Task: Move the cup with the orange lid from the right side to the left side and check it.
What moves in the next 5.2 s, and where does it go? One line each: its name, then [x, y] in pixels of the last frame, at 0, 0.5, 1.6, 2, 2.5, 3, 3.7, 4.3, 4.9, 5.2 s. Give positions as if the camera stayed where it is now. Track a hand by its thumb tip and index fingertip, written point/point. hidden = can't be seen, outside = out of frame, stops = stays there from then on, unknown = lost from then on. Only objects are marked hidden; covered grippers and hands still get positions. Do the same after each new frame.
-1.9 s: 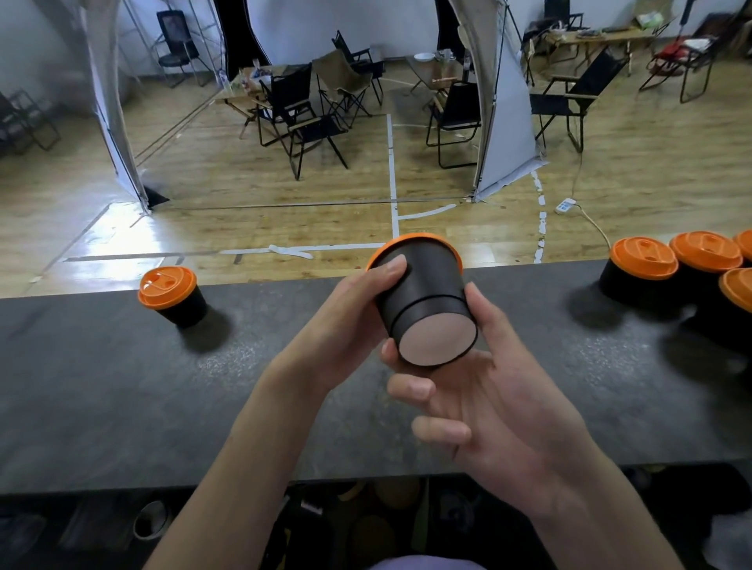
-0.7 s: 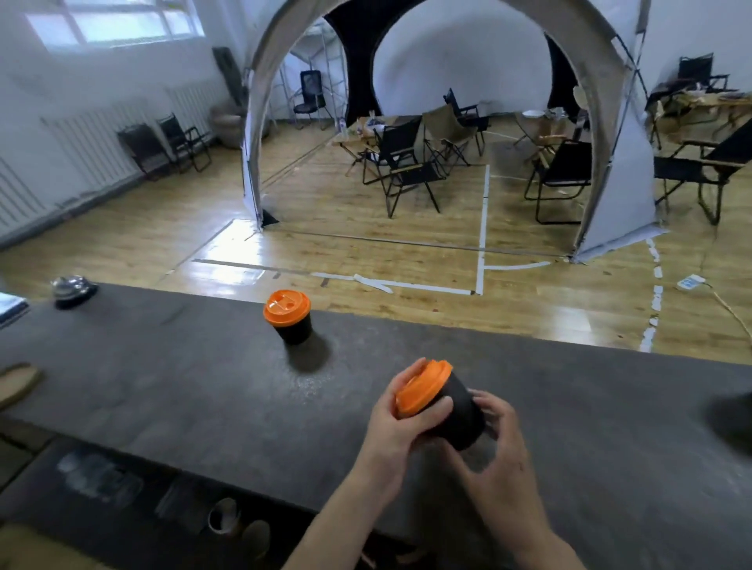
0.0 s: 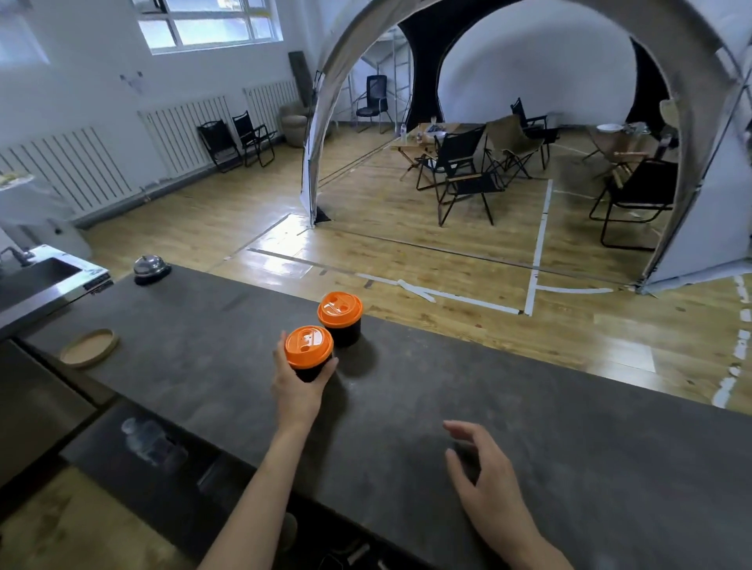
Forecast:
black paper cup with orange lid: hidden hidden outside outside [652, 509] [688, 543] [667, 532] [668, 532] [672, 543] [670, 541]
black paper cup with orange lid: hidden hidden outside outside [522, 441] [508, 434] stops
left hand: [338, 364]/[287, 334] [335, 416]/[297, 396] outside outside [544, 473]/[526, 410] [686, 518]/[653, 467] [617, 467]/[653, 490] [607, 457]/[637, 503] [613, 463]/[655, 495] [616, 463]/[653, 501]
right hand: [447, 456]/[443, 430] [482, 461]/[485, 431] outside outside [597, 516]/[663, 470] outside/[709, 503] [626, 558]/[677, 509] [616, 561]/[659, 510] [622, 567]/[660, 497] [623, 565]/[664, 502]

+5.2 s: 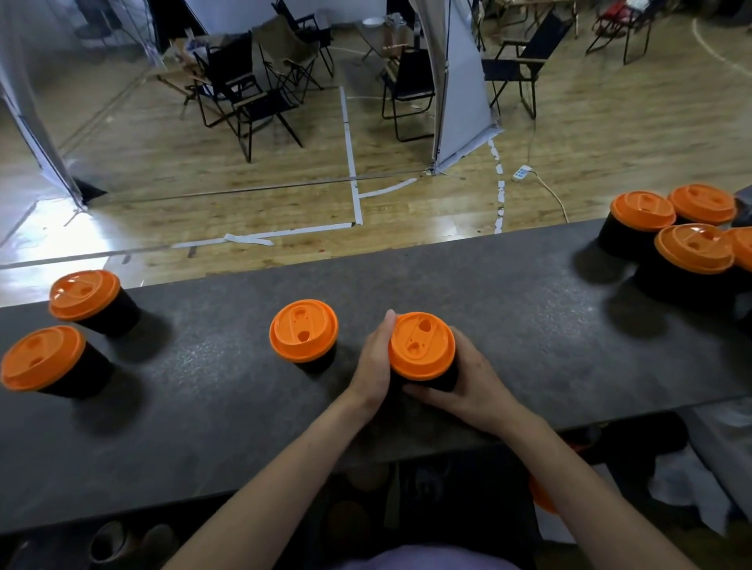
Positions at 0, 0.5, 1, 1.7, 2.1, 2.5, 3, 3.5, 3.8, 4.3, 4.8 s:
black paper cup with orange lid: [424, 351] [426, 349] [429, 347] [426, 348] [424, 346] [422, 347] [429, 350] [428, 351] [432, 350] [415, 335] [417, 302]
left hand: [389, 314]/[422, 328] [391, 312]/[430, 330] [400, 309]/[426, 325] [392, 310]/[417, 311] [389, 308]/[415, 310] [392, 309]/[419, 314] [392, 316]/[418, 302] [391, 317]/[405, 298] [397, 315]/[420, 299] [419, 317]/[414, 288] [382, 264]/[408, 274]
right hand: [406, 386]/[422, 325] [401, 390]/[421, 322] [407, 385]/[426, 323] [405, 385]/[424, 328] [407, 383]/[424, 330] [405, 385]/[420, 326] [412, 388]/[421, 323] [403, 389]/[423, 324] [419, 391]/[428, 327] [433, 343]/[406, 350] [442, 274]/[342, 330]

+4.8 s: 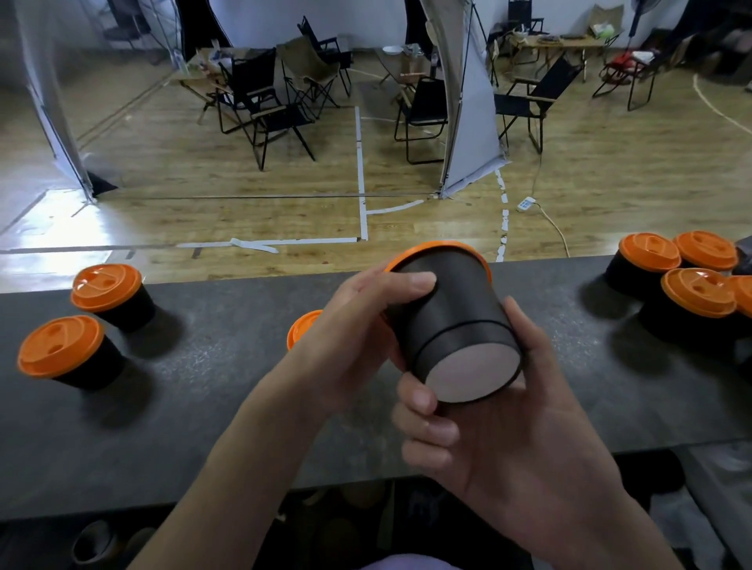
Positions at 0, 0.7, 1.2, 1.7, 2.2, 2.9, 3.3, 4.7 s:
black paper cup with orange lid: [452, 321] [458, 308] [417, 284] [419, 281] [424, 276] [426, 277] [425, 281] [412, 275]
left hand: [426, 282]/[437, 294] [437, 283]/[445, 302] [423, 263]/[427, 249] [414, 245]/[426, 232] [382, 213]/[408, 219] [387, 272]/[404, 223] [408, 249]/[429, 228] [409, 282]/[416, 238]
right hand: [482, 297]/[382, 341] [497, 284]/[380, 344] [445, 268]/[370, 303] [447, 263]/[377, 307] [471, 256]/[367, 317] [461, 248]/[380, 312] [457, 249]/[373, 305] [453, 251]/[376, 308]

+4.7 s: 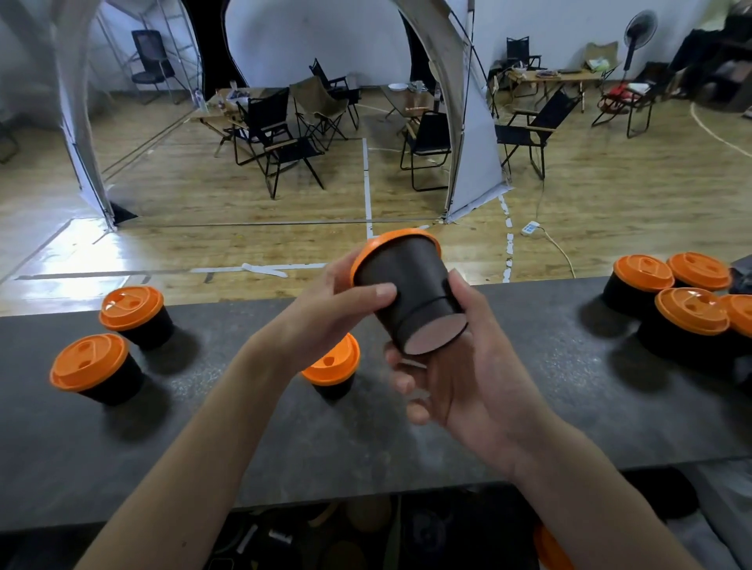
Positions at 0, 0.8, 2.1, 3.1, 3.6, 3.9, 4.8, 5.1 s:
black paper cup with orange lid: [409, 291] [402, 326] [209, 306] stops
black paper cup with orange lid: [331, 365] [331, 365] [318, 359] [384, 372] [382, 373] [382, 370] [382, 377] [382, 377]
left hand: [407, 298]/[414, 260] [348, 307]/[420, 309] [242, 316]/[175, 303] [358, 346]/[386, 352] [353, 343]/[374, 343] [349, 346]/[382, 357] [353, 345]/[388, 355] [355, 340]/[389, 349]
right hand: [444, 270]/[378, 322] [383, 333]/[410, 265] [313, 402]/[342, 329] [371, 406]/[394, 351] [373, 410]/[392, 363] [367, 409]/[388, 362] [362, 419]/[380, 358] [371, 418]/[380, 357]

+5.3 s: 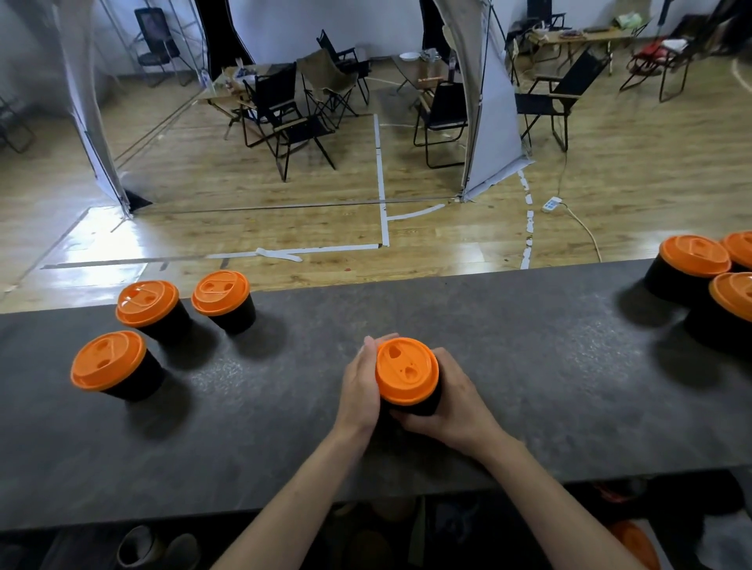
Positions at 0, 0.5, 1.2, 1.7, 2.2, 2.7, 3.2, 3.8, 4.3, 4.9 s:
black paper cup with orange lid: [408, 376] [408, 381] [408, 379] [409, 377] [411, 379] [412, 373] [414, 373] [415, 371] [423, 287] [429, 59]
left hand: [369, 335]/[403, 342] [380, 337]/[410, 341] [383, 336]/[412, 334] [379, 342]/[406, 339] [386, 334]/[417, 339] [378, 339]/[412, 343] [389, 331]/[416, 335] [392, 336]/[418, 334] [417, 267]/[410, 238] [418, 35]/outside
right hand: [392, 415]/[409, 359] [391, 421]/[402, 353] [391, 418]/[402, 354] [390, 419]/[404, 353] [396, 416]/[405, 351] [391, 411]/[414, 348] [396, 408]/[414, 354] [396, 410]/[414, 346] [437, 284]/[402, 296] [470, 2]/[378, 77]

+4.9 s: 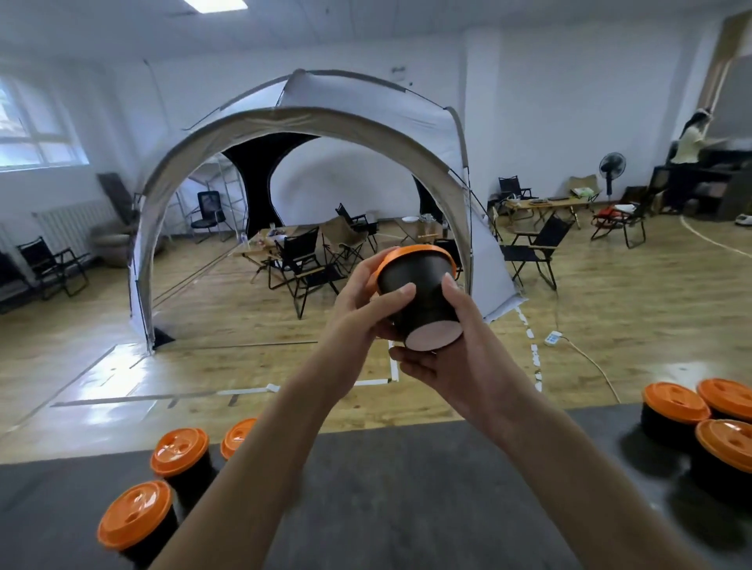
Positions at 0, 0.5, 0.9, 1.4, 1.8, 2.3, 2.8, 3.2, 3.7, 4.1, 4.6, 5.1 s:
black paper cup with orange lid: [421, 296] [415, 278] [419, 277] [415, 270] [424, 287] [426, 287] [416, 302] [414, 315] [412, 323] [419, 323] [426, 322] [427, 334]
left hand: [414, 290]/[407, 253] [408, 251]/[413, 252] [414, 266]/[411, 244] [406, 252]/[415, 241] [418, 275]/[427, 254] [412, 276]/[423, 268] [408, 289]/[416, 279] [412, 304]/[416, 293] [404, 312]/[409, 294] [400, 306]/[416, 302] [411, 311]/[426, 310] [412, 320]/[424, 305]
right hand: [440, 277]/[391, 301] [440, 256]/[370, 297] [451, 259]/[384, 304] [449, 257]/[375, 305] [454, 265]/[382, 314] [457, 272]/[387, 312] [447, 283]/[384, 334] [443, 288]/[391, 334] [429, 311]/[391, 351] [435, 307]/[384, 360] [454, 301]/[388, 346] [448, 314]/[389, 362]

